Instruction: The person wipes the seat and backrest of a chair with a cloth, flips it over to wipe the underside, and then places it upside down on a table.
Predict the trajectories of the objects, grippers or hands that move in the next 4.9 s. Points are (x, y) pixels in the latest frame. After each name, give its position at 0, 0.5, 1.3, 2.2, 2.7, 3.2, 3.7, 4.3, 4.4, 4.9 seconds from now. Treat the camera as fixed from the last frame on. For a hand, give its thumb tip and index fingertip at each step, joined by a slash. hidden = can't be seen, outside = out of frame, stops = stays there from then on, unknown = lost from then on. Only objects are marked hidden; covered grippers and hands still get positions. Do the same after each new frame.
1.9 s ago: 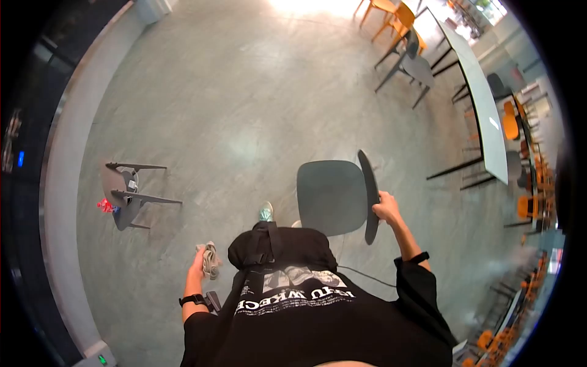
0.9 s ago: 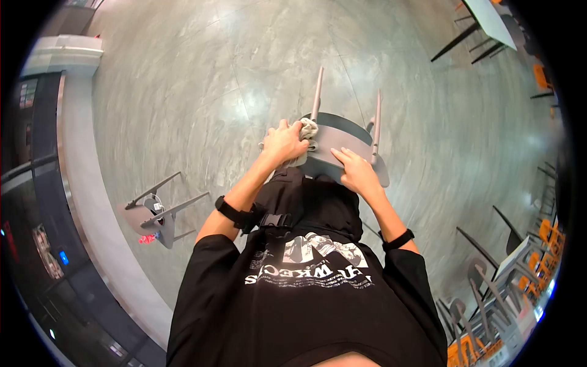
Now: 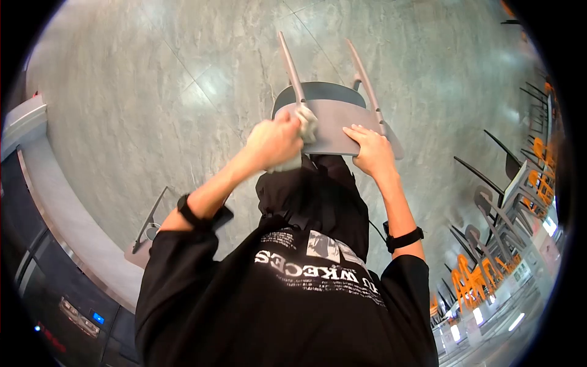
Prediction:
gray plastic chair: (327, 115) (332, 119) (340, 117) (335, 123) (345, 126) (350, 134) (358, 133) (371, 145) (358, 137) (346, 134)
beige cleaning cloth: (303, 127) (290, 102) (310, 113) (307, 86) (319, 144) (298, 93) (322, 153) (301, 97) (329, 144) (328, 117)
left hand: (294, 133)/(289, 124) (292, 108)/(286, 101) (320, 133)/(322, 118) (309, 97)/(309, 90) (329, 159)/(328, 147) (313, 117)/(316, 106) (322, 156)/(328, 141) (314, 118)/(316, 108) (331, 149)/(333, 132) (328, 123)/(332, 108)
right hand: (360, 152)/(348, 130) (358, 164)/(348, 139) (358, 160)/(349, 138) (355, 171)/(348, 151) (351, 174)/(351, 154) (355, 175)/(352, 158) (353, 173)/(354, 167) (382, 185)/(411, 165) (396, 176)/(398, 172) (383, 168)/(373, 163)

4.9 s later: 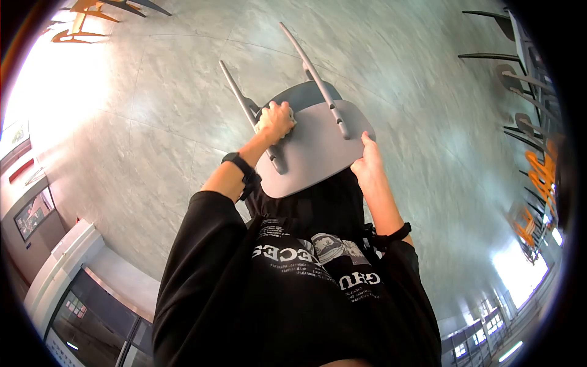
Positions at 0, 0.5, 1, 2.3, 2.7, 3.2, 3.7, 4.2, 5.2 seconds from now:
gray plastic chair: (309, 125) (307, 120) (312, 114) (312, 129) (311, 128) (311, 117) (328, 136) (325, 123) (318, 121)
beige cleaning cloth: (287, 121) (315, 152) (327, 140) (318, 123) (315, 107) (354, 145) (331, 92) (371, 120) (351, 98)
left hand: (290, 126)/(285, 111) (313, 161)/(314, 140) (324, 149)/(325, 130) (317, 124)/(326, 113) (316, 107)/(319, 100) (346, 157)/(360, 145) (354, 102)/(348, 96) (371, 124)/(364, 114) (353, 107)/(350, 93)
right hand: (364, 131)/(354, 131) (362, 130)/(354, 129) (360, 129)/(353, 125) (363, 128)/(356, 126) (363, 128)/(359, 125) (386, 125)/(356, 110) (381, 129)/(359, 112) (380, 123)/(359, 106) (377, 126)/(357, 115)

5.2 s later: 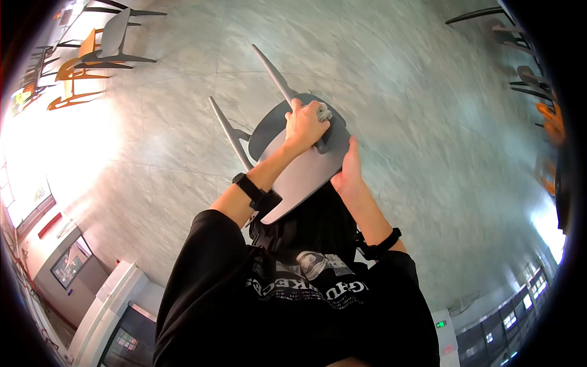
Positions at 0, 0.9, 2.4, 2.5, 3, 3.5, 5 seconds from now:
gray plastic chair: (292, 147) (297, 142) (292, 145) (279, 147) (266, 146) (261, 148) (279, 160)
beige cleaning cloth: (321, 113) (275, 65) (287, 105) (298, 117) (306, 122) (305, 155) (234, 183)
left hand: (324, 123)/(319, 107) (282, 70)/(272, 63) (292, 115)/(274, 101) (300, 134)/(286, 112) (305, 138)/(304, 115) (317, 151)/(312, 139) (217, 171)/(228, 166)
right hand: (353, 135)/(330, 129) (357, 151)/(342, 152) (344, 138)/(326, 137) (341, 136)/(322, 134) (336, 129)/(314, 121) (336, 132)/(314, 123) (335, 150)/(323, 147)

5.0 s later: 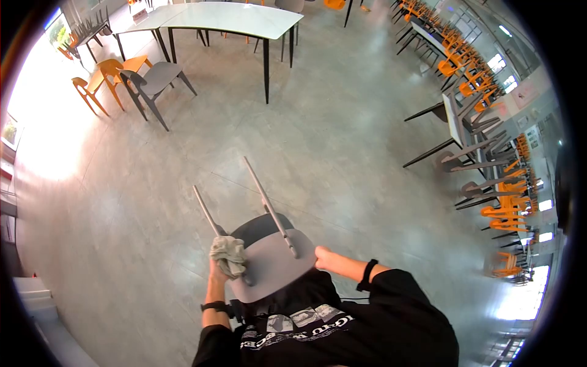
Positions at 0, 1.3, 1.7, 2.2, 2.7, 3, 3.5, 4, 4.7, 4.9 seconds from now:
gray plastic chair: (268, 248) (313, 146) (350, 74) (382, 49) (416, 45) (424, 45) (436, 43) (442, 40) (443, 34) (444, 36)
beige cleaning cloth: (228, 255) (287, 169) (324, 104) (355, 63) (400, 47) (409, 47) (422, 43) (433, 42) (436, 37) (437, 37)
left hand: (218, 242)/(229, 240) (270, 154)/(284, 153) (311, 94)/(320, 94) (348, 53)/(354, 56) (398, 40)/(399, 44) (407, 40)/(408, 44) (421, 38)/(421, 41) (431, 38)/(431, 40) (435, 34)/(434, 35) (436, 35)/(435, 36)
right hand: (308, 248)/(298, 247) (335, 166)/(336, 176) (366, 115)/(367, 122) (389, 81)/(389, 84) (416, 70)/(416, 72) (423, 67)/(423, 69) (436, 59)/(436, 60) (444, 54)/(444, 56) (445, 46)/(446, 47) (446, 47)/(446, 48)

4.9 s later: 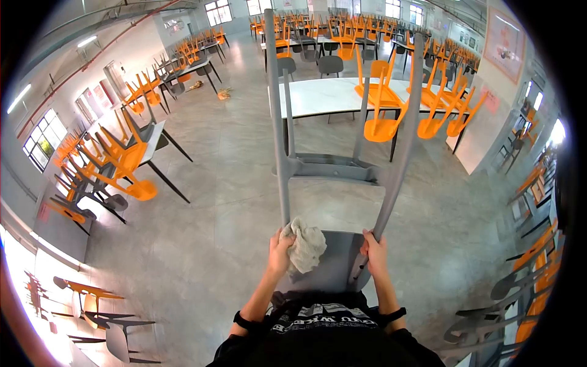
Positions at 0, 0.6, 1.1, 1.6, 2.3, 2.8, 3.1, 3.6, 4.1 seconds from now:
gray plastic chair: (334, 170) (338, 98) (316, 81) (314, 71) (312, 83) (311, 88) stops
beige cleaning cloth: (305, 245) (332, 139) (312, 105) (310, 90) (310, 100) (300, 109) (303, 110) (304, 107) (303, 105)
left hand: (292, 237)/(296, 229) (323, 134)/(323, 132) (303, 100)/(307, 100) (302, 86)/(305, 87) (304, 96)/(304, 99) (296, 103)/(293, 106) (298, 106)/(299, 110) (301, 101)/(298, 106) (301, 99)/(299, 103)
right hand: (365, 231)/(368, 239) (366, 131)/(370, 135) (339, 98)/(341, 101) (334, 86)/(337, 89) (333, 98)/(333, 100) (334, 103)/(336, 102) (335, 101)/(336, 99) (335, 103)/(336, 102) (337, 109)/(339, 109)

